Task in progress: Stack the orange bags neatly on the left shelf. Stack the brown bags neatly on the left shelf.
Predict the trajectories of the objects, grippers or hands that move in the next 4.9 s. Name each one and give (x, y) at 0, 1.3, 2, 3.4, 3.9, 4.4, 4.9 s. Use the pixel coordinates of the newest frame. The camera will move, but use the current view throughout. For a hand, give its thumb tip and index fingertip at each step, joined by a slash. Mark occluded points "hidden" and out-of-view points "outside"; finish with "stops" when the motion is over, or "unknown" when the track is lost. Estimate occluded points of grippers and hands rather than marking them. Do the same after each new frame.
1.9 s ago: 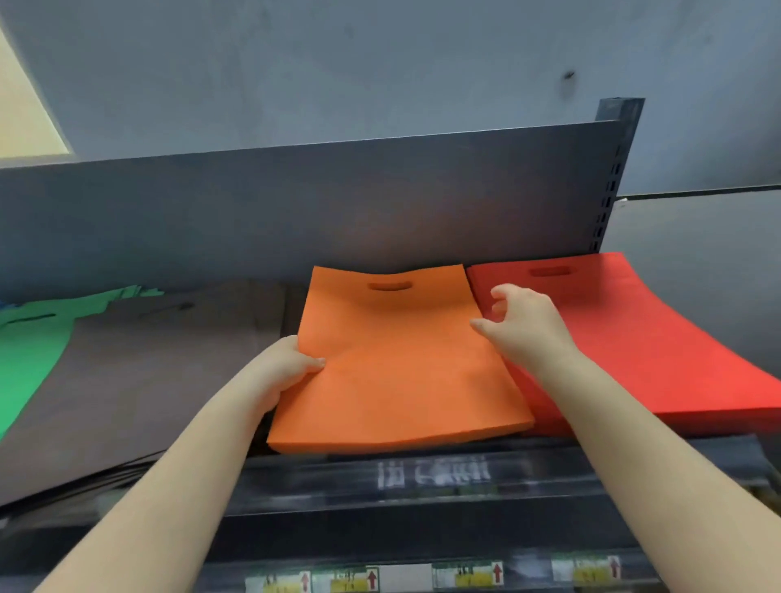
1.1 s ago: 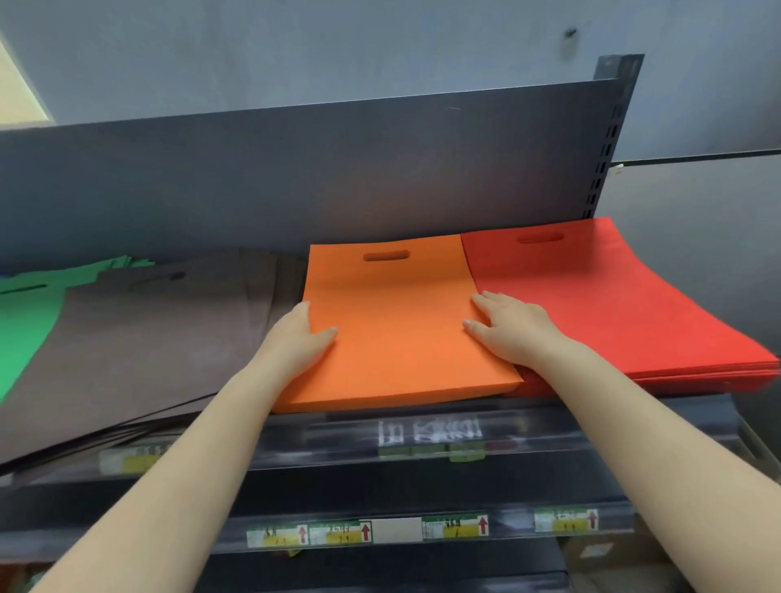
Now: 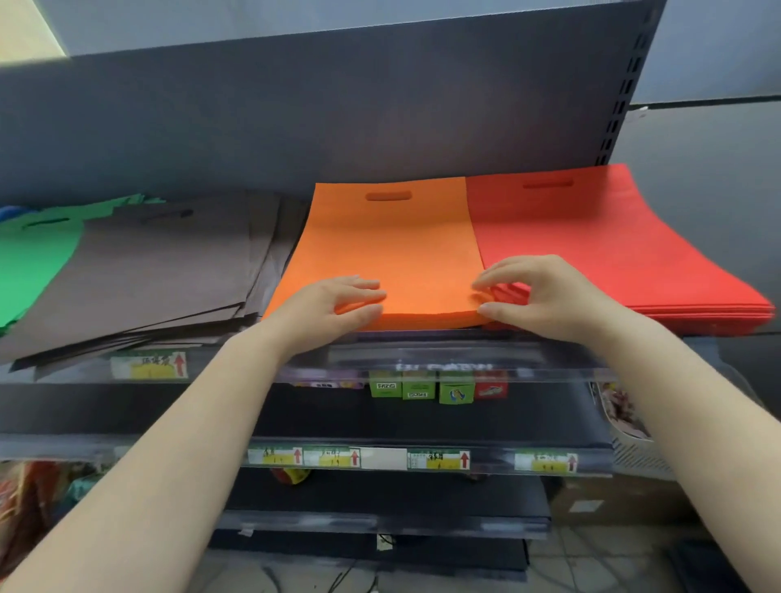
stack of brown bags: (153, 276) (153, 276) (153, 276) (159, 266) (173, 265) stops
left hand: (382, 308)/(391, 290) (470, 321)/(480, 298) (470, 292)/(475, 287) (150, 312)/(165, 294) (128, 277)/(137, 274) (116, 276)/(128, 267) (120, 277)/(131, 267)
right hand: (476, 308)/(467, 291) (491, 306)/(481, 314) (510, 279)/(486, 270) (237, 290)/(244, 287) (247, 295)/(262, 265) (223, 308)/(269, 290) (221, 305)/(273, 297)

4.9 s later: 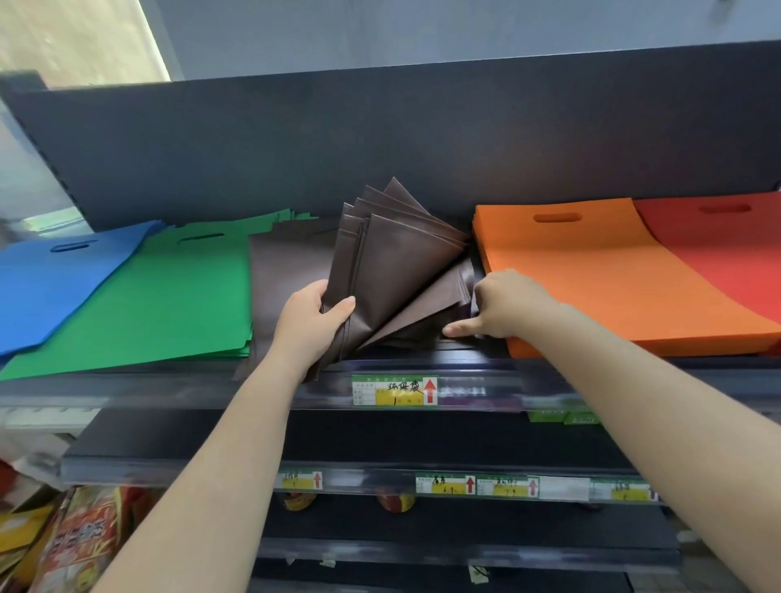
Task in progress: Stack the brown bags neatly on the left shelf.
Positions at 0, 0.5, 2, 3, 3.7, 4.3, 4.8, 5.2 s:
stack of brown bags: (360, 281) (361, 286) (423, 220) (379, 192) (386, 89) (399, 125) (385, 163) (384, 177)
left hand: (349, 297)/(351, 287) (363, 297)/(362, 294) (325, 249)/(328, 264) (295, 132)/(270, 93) (302, 56)/(283, 38) (310, 83)/(296, 62) (298, 116)/(274, 88) (299, 92)/outside
right hand: (439, 328)/(493, 319) (470, 225)/(451, 278) (510, 252)/(511, 222) (457, 133)/(490, 86) (456, 81)/(475, 36) (468, 82)/(499, 30) (459, 149)/(476, 114) (469, 98)/outside

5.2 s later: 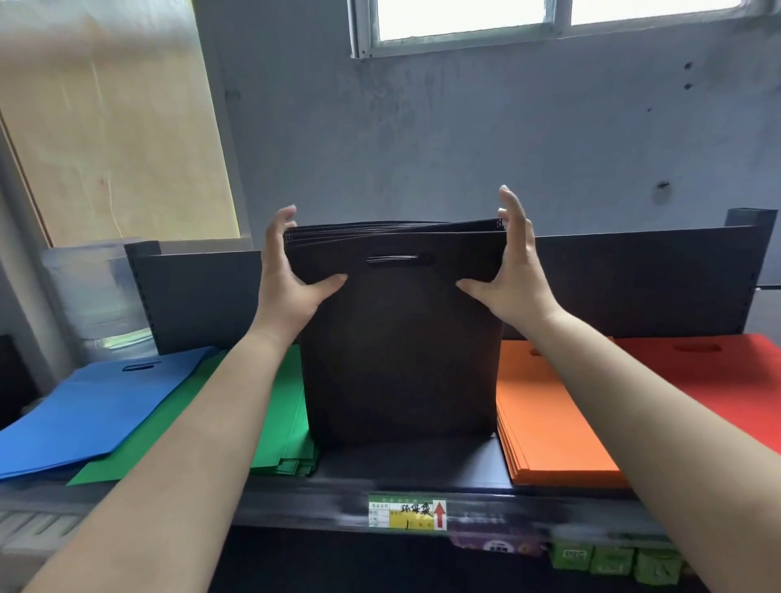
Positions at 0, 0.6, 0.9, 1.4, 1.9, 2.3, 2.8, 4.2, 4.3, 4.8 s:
left hand: (347, 279)/(304, 216) (339, 263)/(316, 231) (340, 259)/(313, 226) (328, 239)/(322, 234) (345, 287)/(342, 281) (353, 316)/(346, 308) (351, 320)/(349, 312) (335, 254)/(314, 235) (329, 246)/(314, 226) (330, 259)/(310, 251)
right hand: (459, 281)/(496, 193) (460, 270)/(497, 234) (461, 273)/(478, 223) (460, 271)/(489, 239) (456, 293)/(464, 270) (445, 314)/(453, 295) (454, 318)/(464, 297) (455, 273)/(478, 223) (455, 269)/(484, 226) (455, 280)/(498, 240)

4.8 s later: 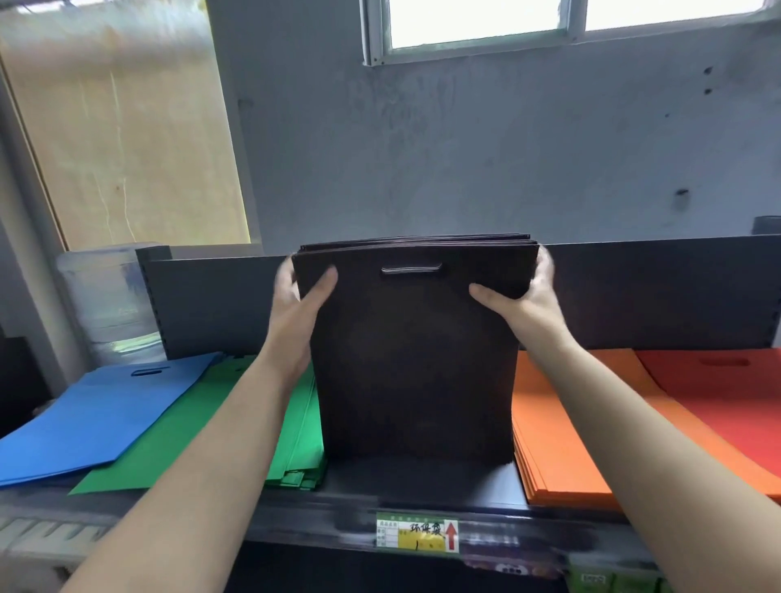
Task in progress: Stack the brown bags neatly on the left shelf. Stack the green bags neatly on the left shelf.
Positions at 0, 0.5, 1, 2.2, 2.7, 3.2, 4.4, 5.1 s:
stack of brown bags: (415, 350) (411, 344) (413, 348) (407, 390) (412, 420) (425, 423) (391, 418) (300, 411)
stack of green bags: (214, 418) (214, 418) (214, 418) (214, 418) (214, 418) (214, 418) (214, 418) (185, 415)
left hand: (340, 267)/(320, 258) (355, 320)/(352, 313) (363, 371)/(358, 370) (362, 411)/(341, 404) (363, 429)/(340, 430) (364, 436)/(348, 429) (380, 435)/(372, 419) (247, 477)/(259, 443)
right hand: (469, 289)/(514, 248) (462, 321)/(467, 304) (462, 375)/(471, 361) (451, 412)/(477, 417) (461, 427)/(501, 427) (479, 449)/(491, 422) (401, 434)/(408, 408) (288, 458)/(306, 433)

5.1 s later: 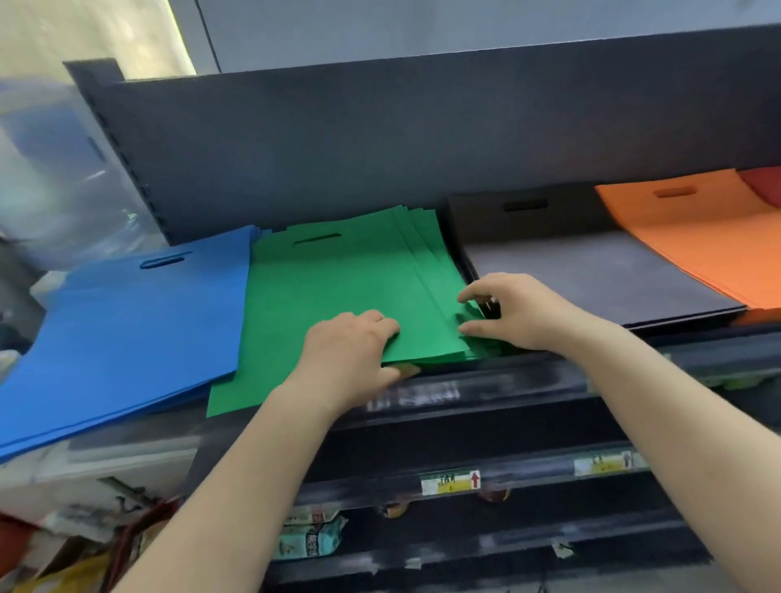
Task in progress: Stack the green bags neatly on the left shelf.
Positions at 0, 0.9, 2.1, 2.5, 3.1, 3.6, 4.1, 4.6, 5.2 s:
stack of green bags: (348, 293) (349, 290) (375, 269) (396, 258) (428, 203) (384, 211) (376, 205) (366, 168) (386, 148)
left hand: (421, 354)/(401, 317) (433, 347)/(381, 332) (336, 292)/(322, 277) (300, 318)/(295, 301) (306, 333)/(294, 298) (282, 223)/(303, 219) (262, 143)/(246, 122) (285, 146)/(279, 133) (313, 127)/(307, 109)
right hand: (457, 326)/(454, 298) (442, 329)/(495, 306) (451, 273)/(438, 245) (483, 261)/(472, 233) (537, 223)/(534, 197) (494, 227)/(492, 183) (445, 143)/(475, 92) (429, 158)/(438, 125) (444, 134)/(449, 86)

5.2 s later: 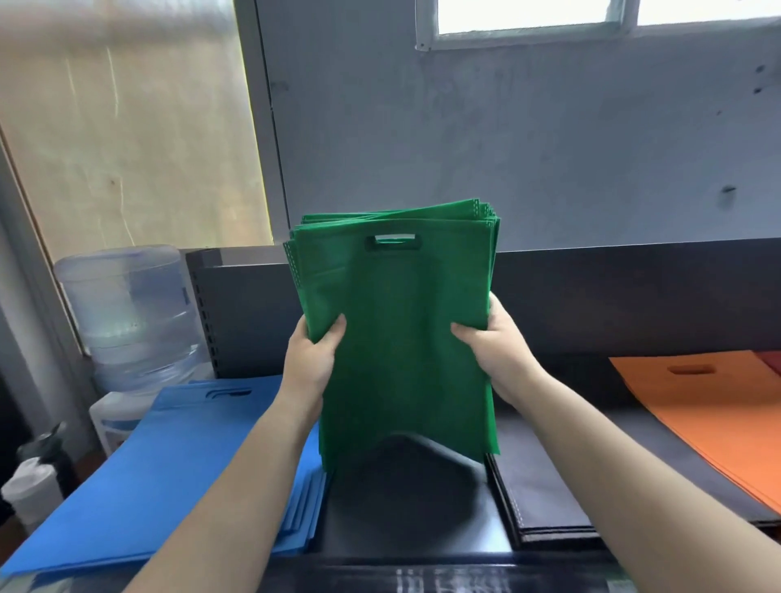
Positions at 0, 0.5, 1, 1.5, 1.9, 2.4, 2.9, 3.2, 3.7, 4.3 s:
stack of green bags: (403, 330) (398, 365) (392, 380) (393, 386) (391, 386) (391, 386) (396, 373) (393, 368) (397, 366) (391, 349)
left hand: (345, 317)/(343, 305) (342, 348)/(341, 324) (293, 258)/(271, 223) (267, 241)/(284, 243) (259, 241)/(276, 244) (310, 338)/(293, 316) (324, 378)/(317, 363) (330, 394)/(317, 372) (332, 407)/(323, 390) (322, 403)/(309, 385)
right hand: (449, 326)/(451, 295) (439, 362)/(453, 324) (452, 275)/(488, 202) (479, 263)/(492, 249) (476, 242)/(475, 232) (442, 341)/(457, 307) (451, 362)/(457, 339) (446, 369)/(451, 342) (445, 391)/(460, 363) (438, 391)/(451, 361)

